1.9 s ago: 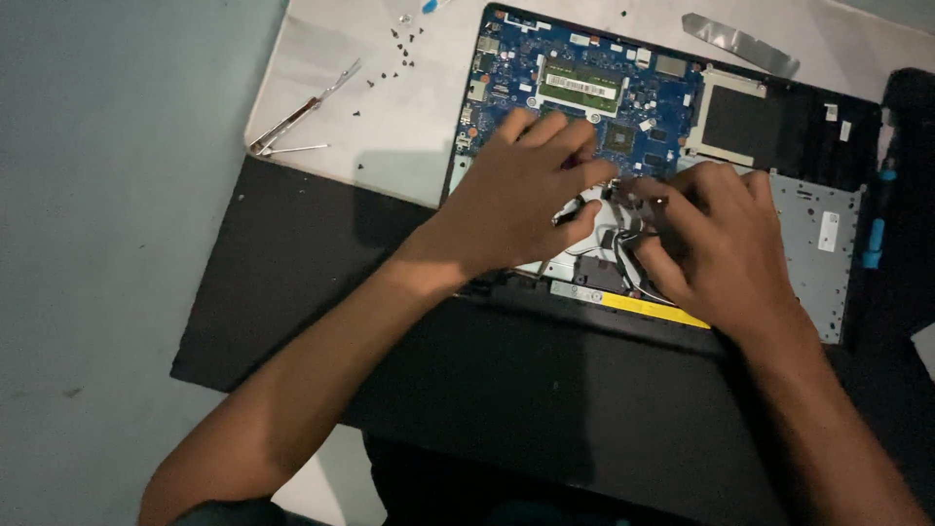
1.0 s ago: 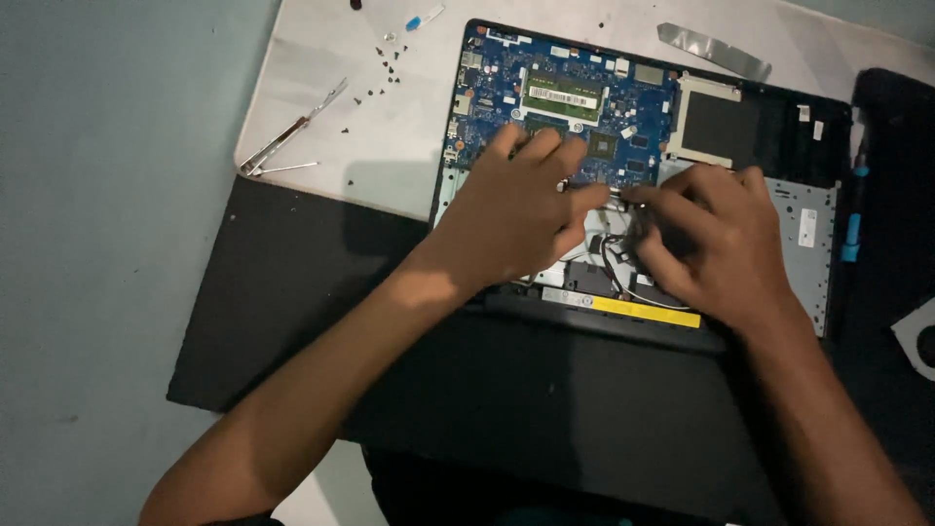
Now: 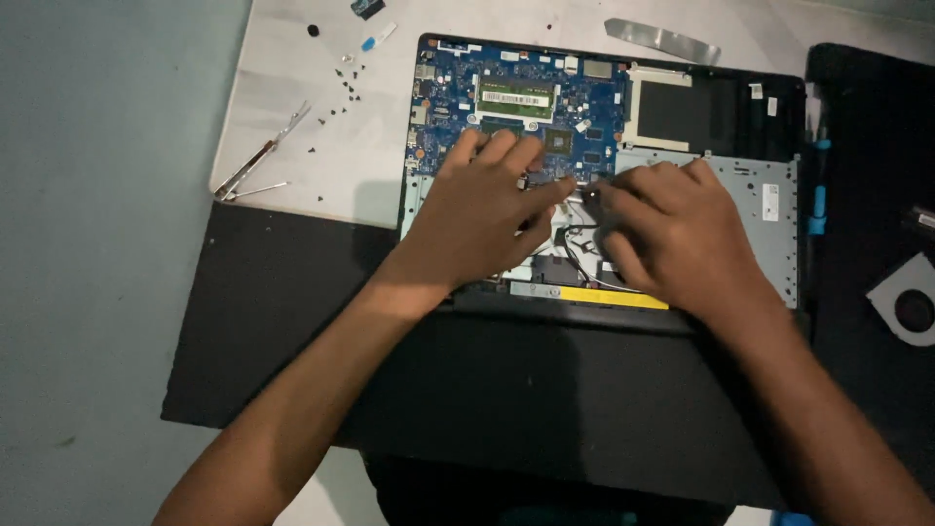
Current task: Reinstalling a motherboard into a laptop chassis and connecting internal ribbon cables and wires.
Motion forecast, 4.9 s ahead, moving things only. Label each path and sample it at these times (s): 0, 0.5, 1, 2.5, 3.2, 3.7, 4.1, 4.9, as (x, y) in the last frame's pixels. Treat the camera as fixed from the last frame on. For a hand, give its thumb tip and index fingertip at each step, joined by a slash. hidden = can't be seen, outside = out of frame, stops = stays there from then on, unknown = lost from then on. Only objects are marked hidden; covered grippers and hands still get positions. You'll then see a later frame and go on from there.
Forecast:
left hand: (554, 204)/(570, 178) (564, 210)/(561, 188) (558, 200)/(564, 188) (552, 203)/(553, 189) (547, 192)/(557, 171) (564, 211)/(576, 185) (572, 211)/(589, 177) (559, 208)/(581, 188)
right hand: (615, 230)/(601, 188) (600, 249)/(592, 200) (612, 215)/(593, 186) (605, 226)/(600, 209) (607, 221)/(595, 186) (611, 213)/(601, 164) (625, 211)/(605, 167) (607, 195)/(601, 179)

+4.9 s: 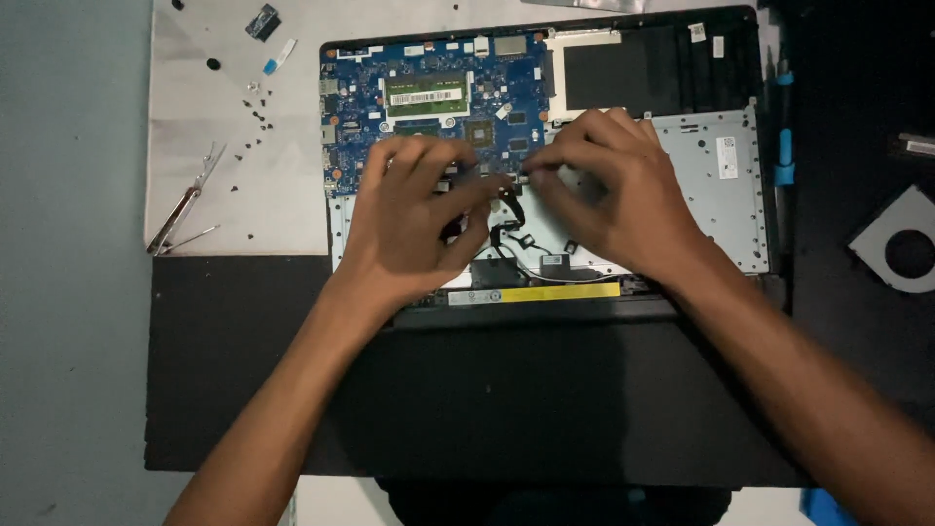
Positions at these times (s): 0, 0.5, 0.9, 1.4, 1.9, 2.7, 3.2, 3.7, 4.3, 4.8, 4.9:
black display cable with wide connector: (513, 202) (526, 203) (533, 194) (542, 193) (530, 195) (515, 203) stops
right hand: (534, 183)/(526, 166) (532, 187)/(532, 168) (517, 173)/(519, 174) (531, 173)/(531, 170) (535, 159)/(522, 147) (570, 171)/(532, 168) (545, 206)/(526, 180) (560, 191)/(525, 157) (559, 191)/(531, 162) (529, 201)/(511, 165) (524, 203)/(511, 163)

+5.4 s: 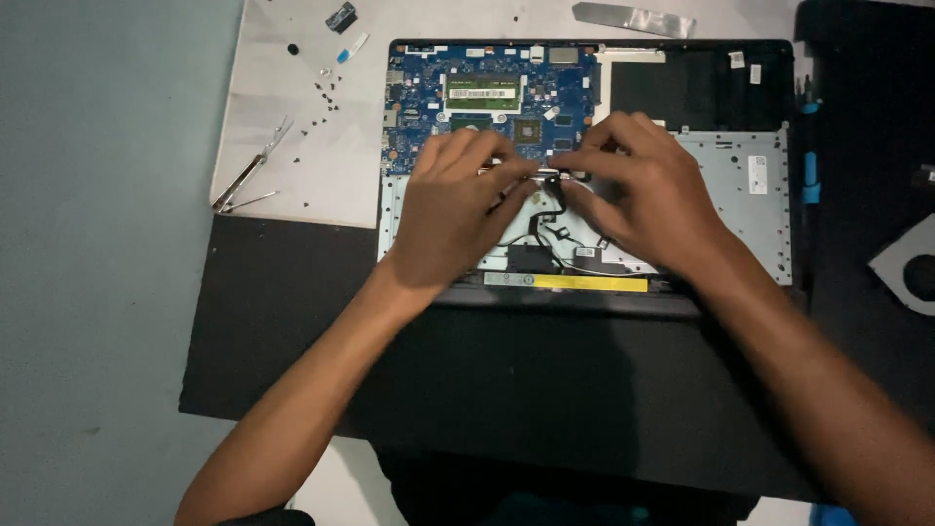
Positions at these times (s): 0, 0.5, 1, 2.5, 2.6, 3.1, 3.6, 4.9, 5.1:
left hand: (536, 183)/(532, 165) (535, 180)/(528, 171) (537, 187)/(528, 176) (533, 196)/(517, 185) (537, 195)/(520, 187) (535, 191)/(518, 182) (533, 192)/(518, 181) (535, 189)/(523, 159) (537, 189)/(526, 173)
right hand: (565, 190)/(551, 157) (572, 190)/(559, 160) (571, 197)/(559, 171) (577, 212)/(569, 190) (581, 207)/(567, 192) (585, 203)/(572, 187) (581, 216)/(576, 184) (561, 195)/(554, 164) (559, 187)/(552, 164)

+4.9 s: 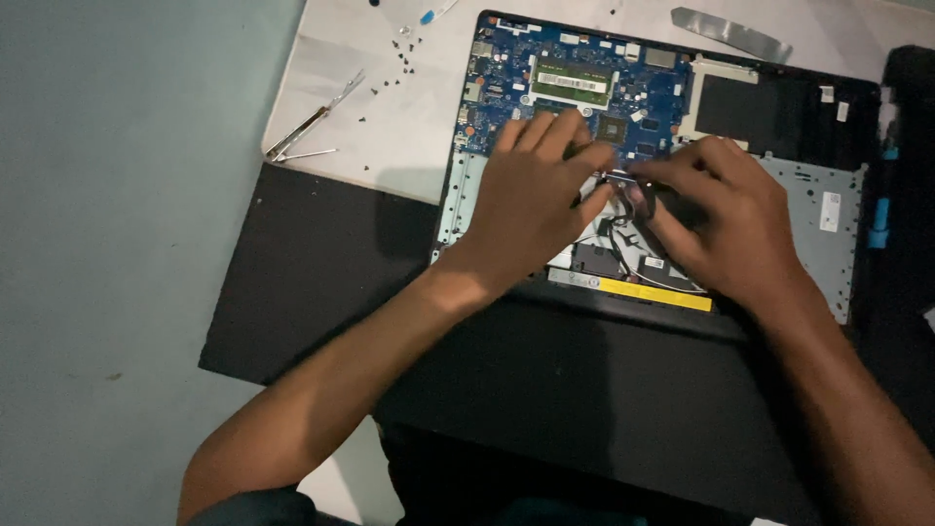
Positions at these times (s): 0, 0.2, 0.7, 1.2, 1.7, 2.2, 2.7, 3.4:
left hand: (609, 190)/(607, 157) (614, 190)/(608, 172) (609, 187)/(606, 182) (605, 193)/(610, 174) (618, 197)/(594, 180) (602, 197)/(609, 170) (600, 193)/(602, 171) (602, 193)/(626, 172)
right hand: (638, 200)/(635, 167) (636, 192)/(633, 167) (637, 209)/(650, 189) (638, 223)/(643, 184) (635, 222)/(644, 203) (653, 207)/(643, 179) (650, 218)/(649, 190) (666, 199)/(676, 129)

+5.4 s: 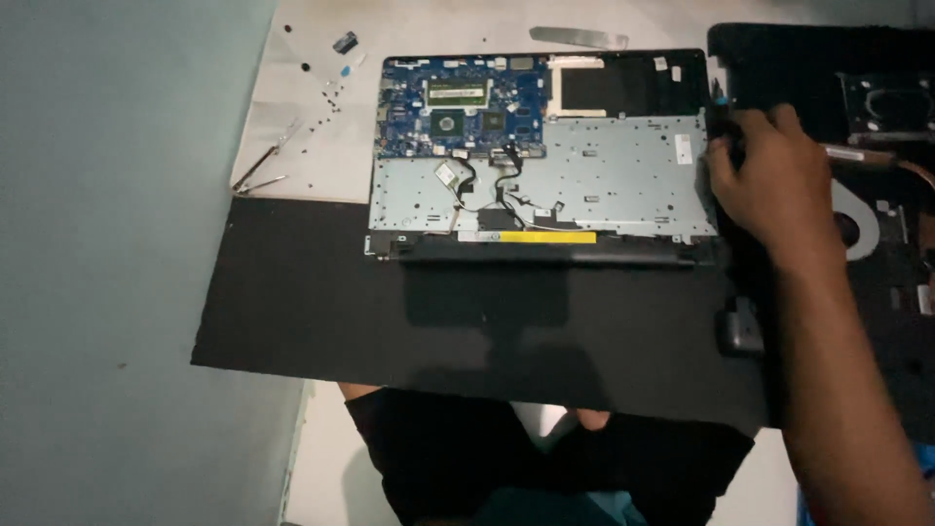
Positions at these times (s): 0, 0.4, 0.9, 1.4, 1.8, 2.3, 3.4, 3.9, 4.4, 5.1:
blue and black screwdriver: (726, 134) (727, 131) (731, 141) (733, 150) (735, 156) hidden (558, 121) (556, 126) (528, 152) (548, 144)
left hand: (888, 361)/(889, 349) (727, 367)/(734, 355) (639, 368)/(648, 354) unknown
right hand: (717, 146)/(732, 119) (718, 142)/(732, 105) (719, 123)/(731, 94) (732, 101)/(747, 82) (762, 56)/(766, 62) (599, 83)/(594, 64) (521, 135)/(527, 124) (519, 142)/(518, 133) (484, 187)/(479, 153) (501, 157)/(500, 140)

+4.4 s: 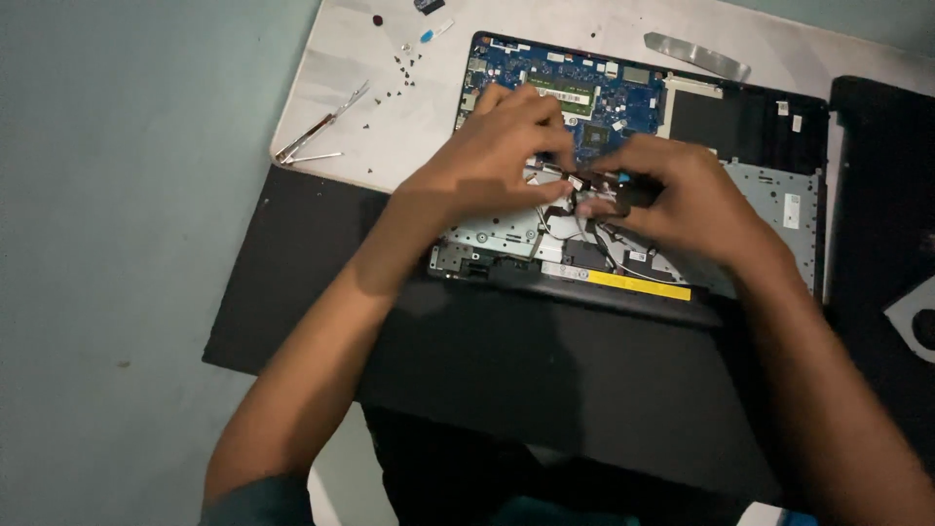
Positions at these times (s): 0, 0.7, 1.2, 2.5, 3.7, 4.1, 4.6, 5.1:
blue and black screwdriver: (631, 186) (654, 179) (650, 185) (608, 209) (607, 212) (602, 209) stops
left hand: (574, 193)/(561, 179) (572, 196)/(561, 184) (558, 190)/(557, 183) (545, 182)/(542, 178) (554, 167)/(564, 139) (535, 159)/(530, 162) (543, 167)/(536, 168) (541, 171)/(537, 167)
right hand: (584, 220)/(581, 178) (605, 187)/(607, 167) (602, 188)/(603, 172) (573, 212)/(569, 198) (576, 214)/(571, 197) (575, 209)/(569, 193) (574, 206)/(570, 187) (570, 201)/(569, 187)

